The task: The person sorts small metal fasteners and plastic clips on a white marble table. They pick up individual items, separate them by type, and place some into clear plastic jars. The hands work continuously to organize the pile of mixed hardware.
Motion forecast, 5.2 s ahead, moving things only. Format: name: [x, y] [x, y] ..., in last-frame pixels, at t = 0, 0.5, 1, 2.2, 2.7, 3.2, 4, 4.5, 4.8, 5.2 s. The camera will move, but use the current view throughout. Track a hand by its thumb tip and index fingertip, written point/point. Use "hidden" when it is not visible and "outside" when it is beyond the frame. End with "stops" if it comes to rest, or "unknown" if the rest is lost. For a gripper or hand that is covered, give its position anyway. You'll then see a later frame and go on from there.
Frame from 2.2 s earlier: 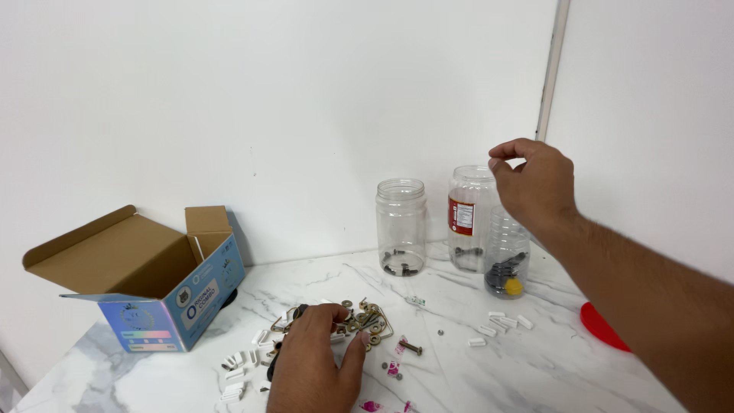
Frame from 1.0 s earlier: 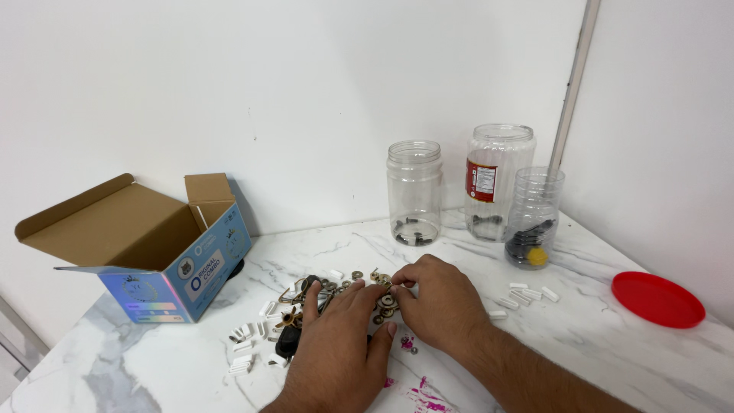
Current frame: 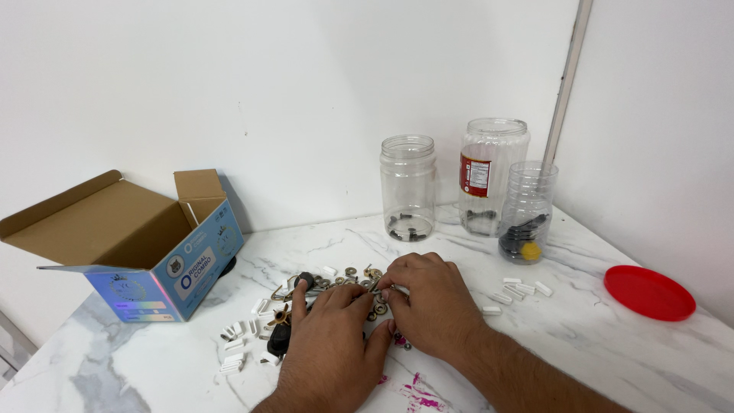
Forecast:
silver screw: hidden hidden hidden [373, 279] [366, 283] [366, 281] [375, 283] [456, 178] [515, 97] hidden
left hand: [387, 327]/[371, 296] [386, 327]/[372, 295] [389, 325]/[374, 293] [367, 307]/[373, 268] [358, 297]/[360, 297] [358, 294]/[360, 296] [368, 303]/[366, 295] [375, 306]/[359, 292] [377, 306]/[360, 296] [348, 307]/[342, 286]
right hand: [388, 294]/[384, 290] [392, 292]/[395, 293] [390, 292]/[395, 293] [378, 298]/[372, 266] [377, 288]/[377, 261] [378, 285]/[374, 272] [385, 296]/[384, 286] [470, 181]/[470, 171] [527, 100]/[529, 95] [502, 138]/[502, 133]

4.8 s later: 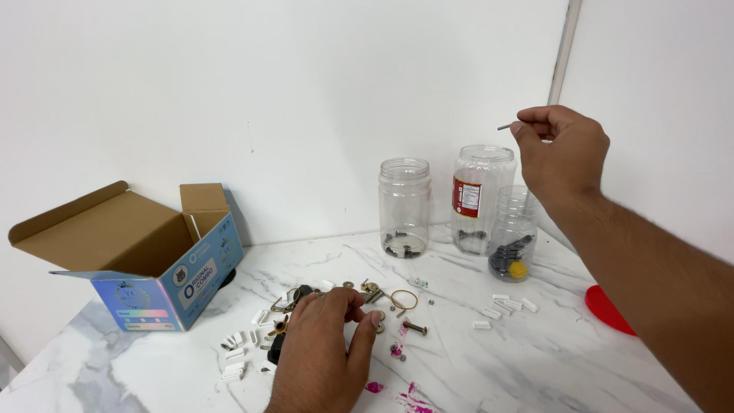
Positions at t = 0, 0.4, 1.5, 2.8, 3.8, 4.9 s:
thin dark screw: hidden hidden [328, 310] [330, 311] [374, 345] hidden
left hand: [377, 316]/[360, 306] [348, 317]/[342, 296] [315, 315]/[311, 303] [327, 323]/[322, 312] [397, 345]/[396, 343] [376, 325]/[378, 321]
right hand: [517, 129]/[518, 125] [494, 162]/[494, 158] [406, 304]/[400, 295] [395, 303]/[394, 303] [408, 323]/[406, 316] [399, 358]/[395, 340]

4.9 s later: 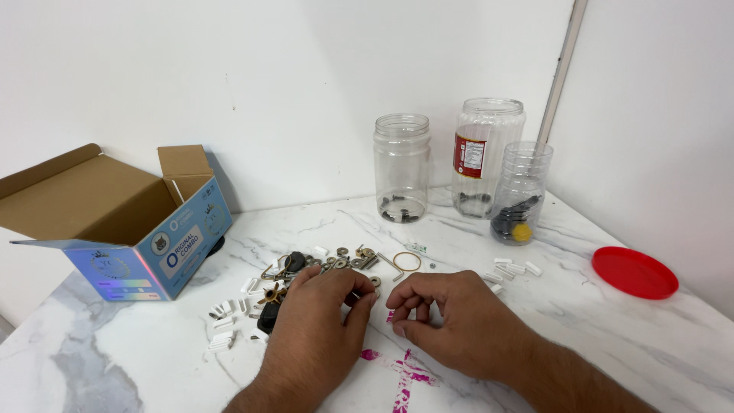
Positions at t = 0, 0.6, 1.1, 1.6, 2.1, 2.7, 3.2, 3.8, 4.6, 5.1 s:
thin dark screw: hidden hidden [355, 302] [365, 291] [374, 290] [383, 289] [383, 291] [384, 294] [380, 288] [374, 296]
small steel nut: [395, 325] [393, 322] [400, 294] [393, 280] [390, 284] [390, 285] [390, 287] stops
left hand: [368, 297]/[370, 293] [367, 302]/[365, 288] [375, 301]/[380, 284] [378, 293]/[374, 276] [384, 295]/[384, 277] [385, 297]/[383, 277] [385, 300]/[382, 279] [383, 304]/[388, 286] [377, 296]/[379, 280] [383, 301]/[387, 278]
right hand: [393, 331]/[389, 313] [401, 335]/[397, 325] [398, 303]/[392, 291] [391, 285]/[385, 277] [395, 286]/[392, 276] [396, 286]/[400, 275] [396, 290]/[400, 276] [395, 294]/[402, 282] [391, 288]/[379, 299] [392, 287]/[388, 300]

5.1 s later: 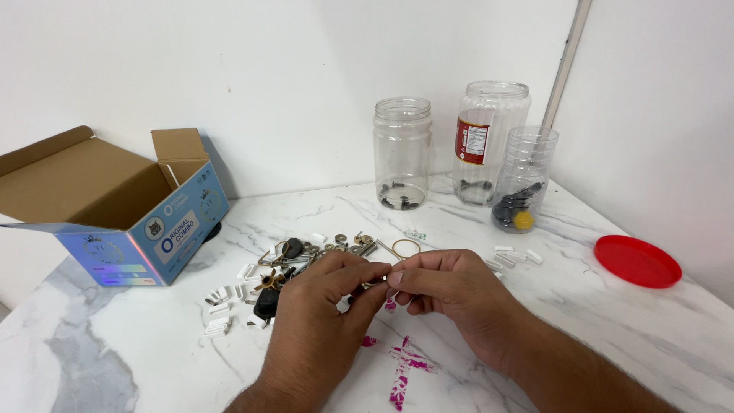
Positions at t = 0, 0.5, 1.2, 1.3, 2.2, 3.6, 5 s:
thin dark screw: [374, 283] [382, 280] [383, 286] [381, 284] [513, 84] [517, 87] hidden
left hand: [383, 288]/[387, 265] [382, 290]/[386, 266] [385, 299]/[389, 271] [384, 297]/[387, 265] [358, 255]/[341, 255] [369, 261]/[355, 268] [342, 269]/[333, 253]
right hand: [392, 275]/[387, 288] [395, 277]/[387, 292] [391, 281]/[384, 294] [390, 279]/[382, 293] [516, 77]/[516, 87] [530, 81]/[528, 91] [398, 259]/[399, 249]

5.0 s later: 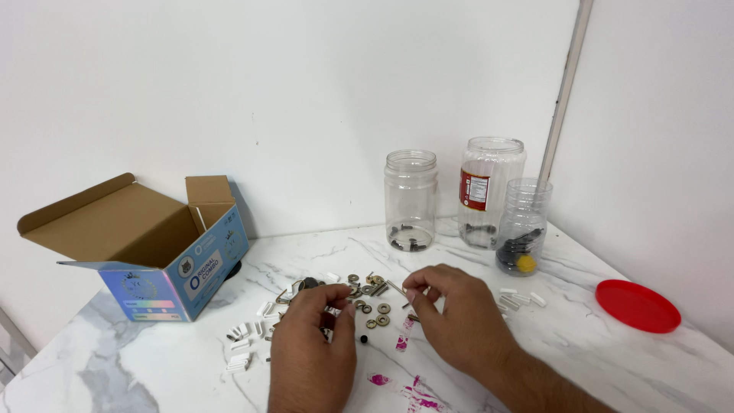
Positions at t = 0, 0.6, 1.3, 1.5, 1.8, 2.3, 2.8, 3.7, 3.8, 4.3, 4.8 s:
brass washer: [382, 320] [382, 320] [377, 316] [376, 315] [374, 313] [378, 308] [380, 300] [376, 302] [377, 301] [385, 306] [388, 303]
left hand: [355, 306]/[346, 289] [376, 330]/[370, 302] [369, 336]/[370, 310] [372, 332]/[374, 309] [371, 328]/[375, 310] [378, 321]/[374, 311] [377, 313]/[375, 306] [378, 313]/[371, 301] [375, 314]/[372, 291] [380, 320]/[383, 300] [372, 314]/[374, 298]
right hand: [407, 296]/[408, 286] [393, 321]/[386, 295] [385, 321]/[369, 306] [385, 322]/[373, 310] [381, 316]/[381, 317] [383, 304]/[380, 304] [387, 309]/[375, 294] [388, 315]/[378, 300] [390, 311]/[381, 301] [390, 307]/[381, 304] [395, 306]/[390, 296]

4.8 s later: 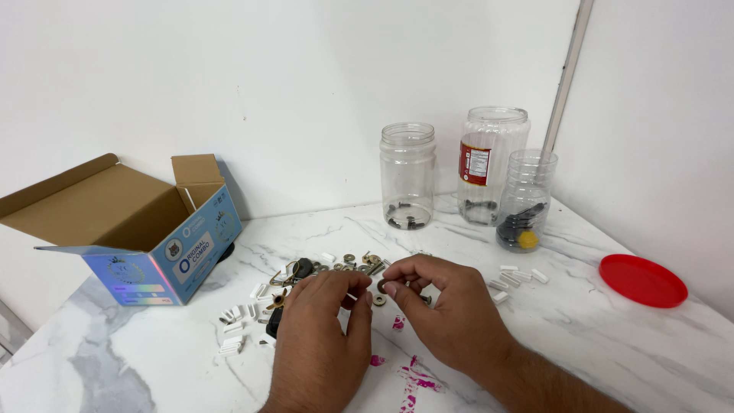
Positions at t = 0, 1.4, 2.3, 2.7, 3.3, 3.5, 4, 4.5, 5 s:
large brass bolt: [423, 298] hidden [402, 279] [400, 276] [398, 276] [396, 276] [398, 282] stops
left hand: [366, 298]/[368, 281] [369, 292]/[377, 281] [370, 298]/[380, 288] stops
right hand: [390, 289]/[386, 279] [420, 307]/[409, 294] [416, 287]/[413, 281] [409, 292]/[409, 281] [407, 293]/[411, 281] [404, 292]/[406, 279] [405, 293]/[408, 287] [407, 286]/[410, 291] [404, 285]/[406, 292]

